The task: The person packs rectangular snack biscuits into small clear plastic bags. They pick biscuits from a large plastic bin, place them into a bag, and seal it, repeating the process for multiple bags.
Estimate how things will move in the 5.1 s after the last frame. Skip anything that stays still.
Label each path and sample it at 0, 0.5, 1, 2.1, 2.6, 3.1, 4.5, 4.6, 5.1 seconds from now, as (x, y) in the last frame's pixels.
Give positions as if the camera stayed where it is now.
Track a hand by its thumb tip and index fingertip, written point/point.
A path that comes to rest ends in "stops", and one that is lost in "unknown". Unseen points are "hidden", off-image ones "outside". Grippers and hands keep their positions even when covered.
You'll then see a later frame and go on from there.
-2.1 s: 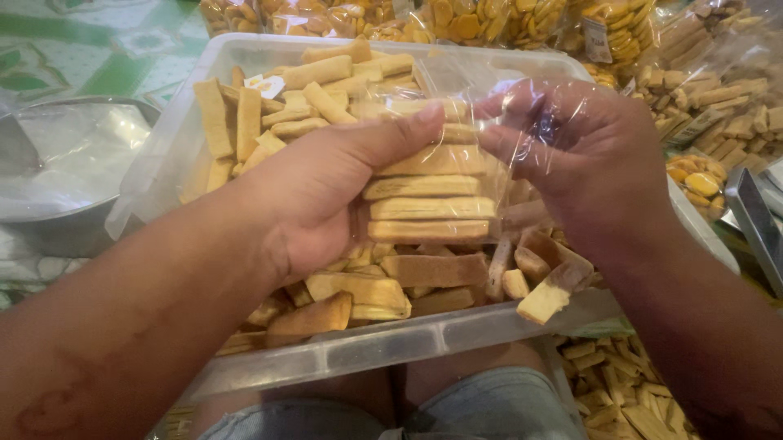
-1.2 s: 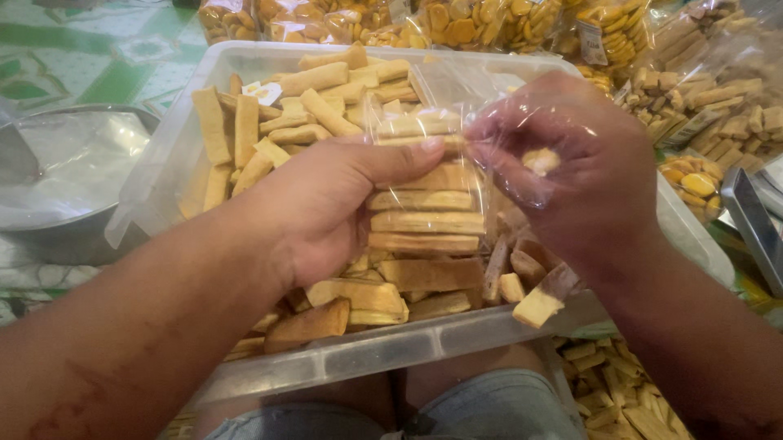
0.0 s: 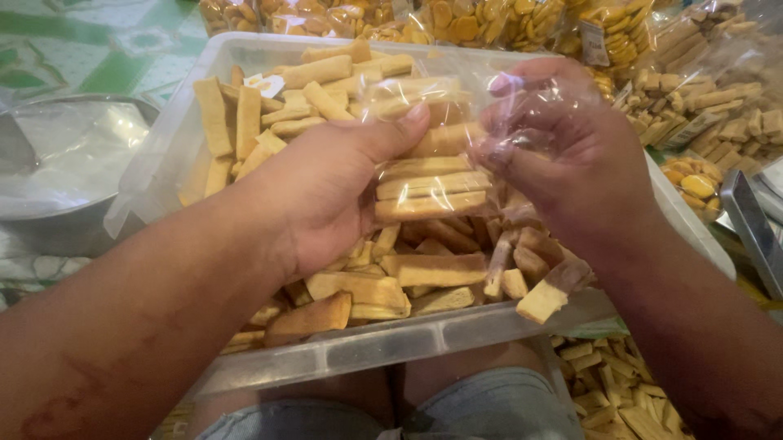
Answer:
clear plastic bag filled with biscuits: (431, 149) (427, 164) (429, 163) (433, 154) (423, 150) (424, 158) (430, 158) (430, 156) (411, 135)
left hand: (419, 111)/(443, 125) (416, 120)/(434, 137) (437, 140)/(437, 117) (444, 141)/(426, 112) (436, 146)/(435, 114) (437, 152)/(459, 151) (446, 146)/(463, 146) (443, 144)/(460, 143) (420, 121)/(437, 140)
right hand: (477, 154)/(482, 135) (462, 173)/(487, 155) (468, 163)/(485, 152) (463, 164)/(501, 138) (460, 160)/(489, 137) (465, 166)/(492, 162) (468, 164)/(502, 161) (465, 164)/(498, 154) (474, 176)/(459, 153)

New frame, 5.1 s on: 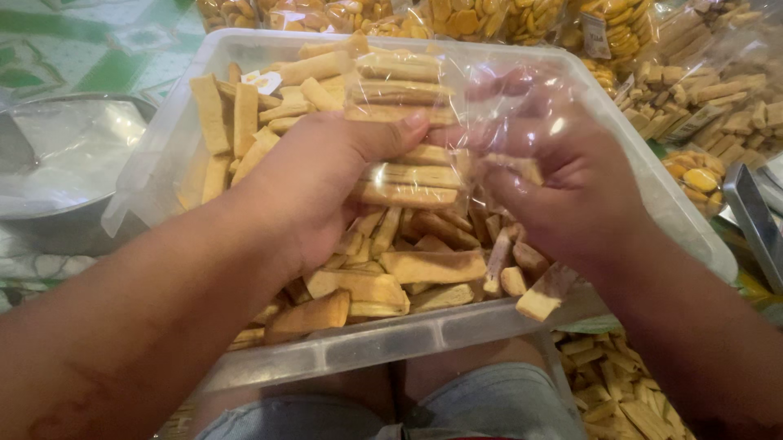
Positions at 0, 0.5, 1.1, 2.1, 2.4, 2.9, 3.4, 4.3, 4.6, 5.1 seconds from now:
clear plastic bag filled with biscuits: (410, 132) (410, 136) (405, 137) (379, 113) (374, 119) (377, 119) (393, 130) (426, 146) (420, 166) (428, 171)
long golden rectangular biscuit: (433, 266) (433, 266) (433, 266) (425, 271) (461, 218) (531, 121) (501, 131) (471, 153) (457, 174) (442, 186)
left hand: (419, 117)/(437, 136) (421, 128)/(451, 144) (418, 125)/(432, 136) (378, 97)/(395, 104) (377, 102)/(394, 103) (375, 99)/(392, 107) (399, 109)/(417, 123) (439, 122)/(459, 141) (431, 149)/(400, 103) (463, 190)/(470, 137)
right hand: (474, 172)/(459, 149) (483, 212)/(433, 152) (531, 143)/(514, 150) (440, 282)/(432, 249) (495, 226)/(500, 220) (584, 107)/(575, 80) (550, 148)/(547, 128) (507, 179)/(518, 181) (506, 179)/(490, 143) (479, 186)/(462, 116)

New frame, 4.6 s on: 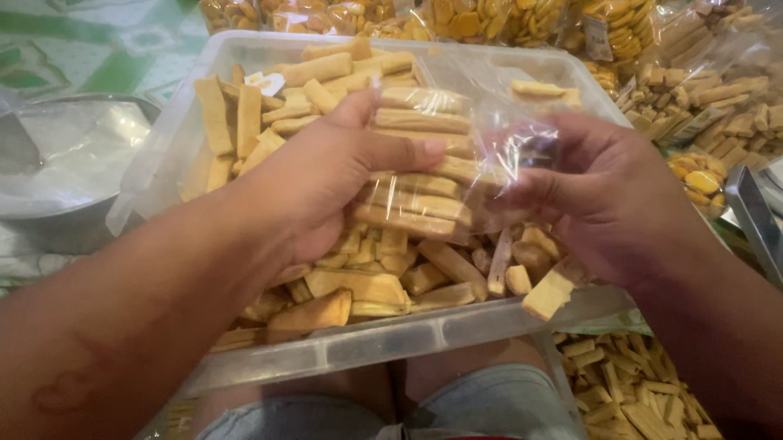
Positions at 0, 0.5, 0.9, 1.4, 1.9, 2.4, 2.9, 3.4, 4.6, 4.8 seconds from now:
clear plastic bag filled with biscuits: (422, 161) (430, 167) (430, 186) (450, 145) (467, 159) (474, 153) (469, 151) (477, 133) (440, 117) (420, 113)
long golden rectangular biscuit: (459, 170) (445, 180) hidden hidden hidden hidden hidden hidden hidden hidden
small white paper label: hidden hidden hidden hidden hidden (273, 83) (279, 76) (332, 18) (607, 30) (622, 32)
left hand: (433, 145)/(401, 98) (465, 185)/(473, 132) (452, 168)/(459, 148) (427, 156)/(421, 126) (433, 121)/(456, 130) (283, 89)/(257, 69) (274, 88)/(246, 81) (323, 27)/(311, 21) (417, 96)/(410, 71) (383, 73)/(410, 86)
right hand: (509, 175)/(492, 139) (481, 182)/(464, 112) (494, 187)/(503, 169) (547, 105)/(544, 99) (478, 173)/(479, 159) (494, 153)/(485, 146) (486, 150)/(484, 150) (529, 109)/(486, 134) (629, 27)/(646, 16) (650, 44)/(668, 35)

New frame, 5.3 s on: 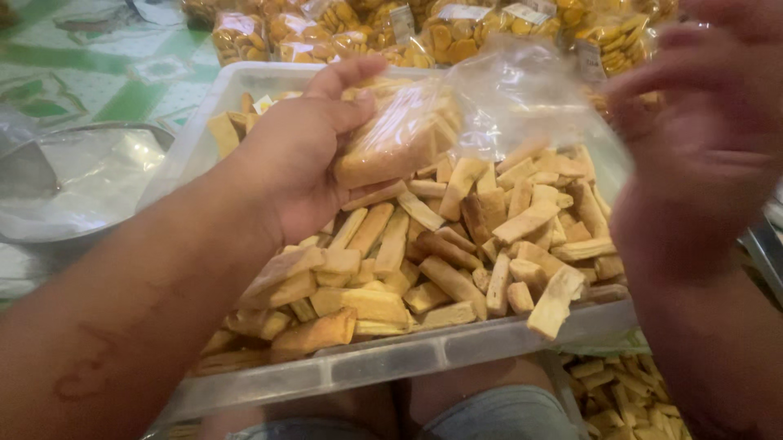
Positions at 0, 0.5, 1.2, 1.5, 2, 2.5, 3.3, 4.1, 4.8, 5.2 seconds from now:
clear plastic bag filled with biscuits: (404, 128) (444, 166) (438, 163) (461, 171) (452, 178) (429, 164) (447, 173) (438, 185) (503, 156) (441, 131)
small white paper label: hidden hidden hidden (559, 126) (497, 150) (465, 137) (507, 139) (493, 168) (543, 105) (505, 137)
left hand: (364, 99)/(379, 72) (441, 151)/(448, 106) (438, 133)/(451, 101) (447, 144)/(478, 130) (453, 159)/(465, 114) (426, 130)/(443, 141) (388, 125)/(398, 143) (404, 149)/(398, 122) (437, 128)/(452, 190) (425, 136)/(433, 125)
right hand: (585, 106)/(605, 116) (557, 120)/(575, 120) (538, 133)/(556, 142) (591, 114)/(587, 123) (533, 149)/(540, 147) (510, 147)/(504, 145) (559, 131)/(545, 151) (505, 168)/(507, 173) (564, 131)/(587, 148) (535, 138)/(543, 146)

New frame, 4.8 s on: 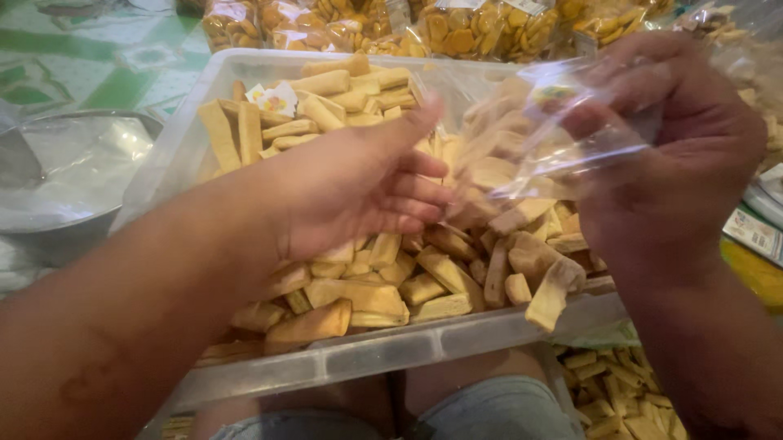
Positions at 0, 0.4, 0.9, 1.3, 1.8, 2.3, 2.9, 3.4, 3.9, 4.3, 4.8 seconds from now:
clear plastic bag filled with biscuits: (508, 141) (443, 116) (455, 130) (447, 133) (448, 136) (451, 132) (455, 140) (114, 92) hidden hidden hidden
small white paper label: (551, 88) (509, 123) (492, 150) (472, 155) (467, 152) (469, 163) (448, 168) hidden hidden hidden hidden
empty clear plastic bag: hidden hidden hidden hidden hidden hidden hidden hidden (485, 100) (464, 93) (441, 53)
left hand: (440, 113)/(453, 177) (427, 120)/(435, 111) (457, 145)/(452, 115) (448, 126)/(451, 104) (440, 120)/(445, 111) (429, 105)/(447, 101) (433, 141)/outside (365, 146)/(340, 67) (409, 9)/(379, 3) outside (418, 33)/(432, 16)
right hand: (571, 115)/(594, 133) (539, 125)/(547, 133) (518, 144)/(514, 139) (501, 162)/(505, 164) (500, 160)/(507, 166) (502, 163)/(506, 174) (514, 139)/(501, 144) (588, 99)/(599, 59) (525, 107)/(522, 93) (498, 99)/(502, 105) (494, 26)/(485, 21)

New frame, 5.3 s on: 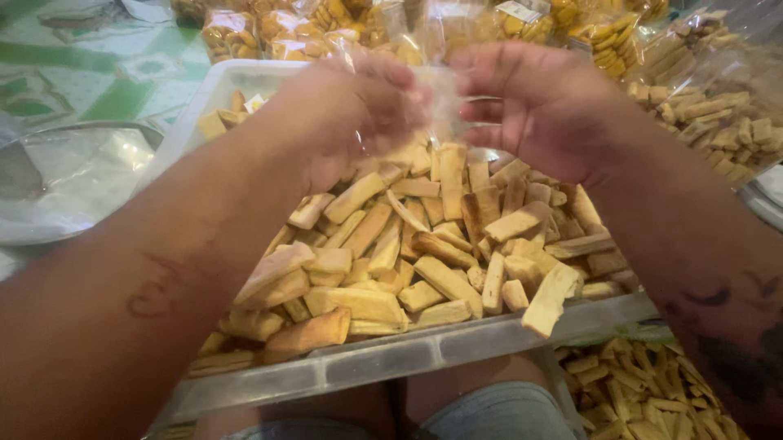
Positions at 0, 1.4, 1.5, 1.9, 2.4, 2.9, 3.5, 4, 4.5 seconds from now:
empty clear plastic bag: (422, 92) (490, 139) (494, 132) (469, 78) (416, 67) (409, 106) (408, 112) (411, 108) (413, 102)
left hand: (420, 82)/(422, 76) (447, 43)/(463, 73) (447, 73)/(466, 98) (463, 107)/(476, 102) (422, 18)/(447, 34) (390, 56)/(417, 68) (371, 61)/(394, 72) (383, 66)/(401, 72) (386, 64)/(401, 71)
right hand: (485, 73)/(470, 77) (502, 23)/(463, 68) outside/(485, 59) outside/(475, 30) (450, 178)/(404, 113) (425, 229)/(413, 186) (542, 168)/(535, 166) (582, 182)/(597, 186) (592, 233)/(604, 238)

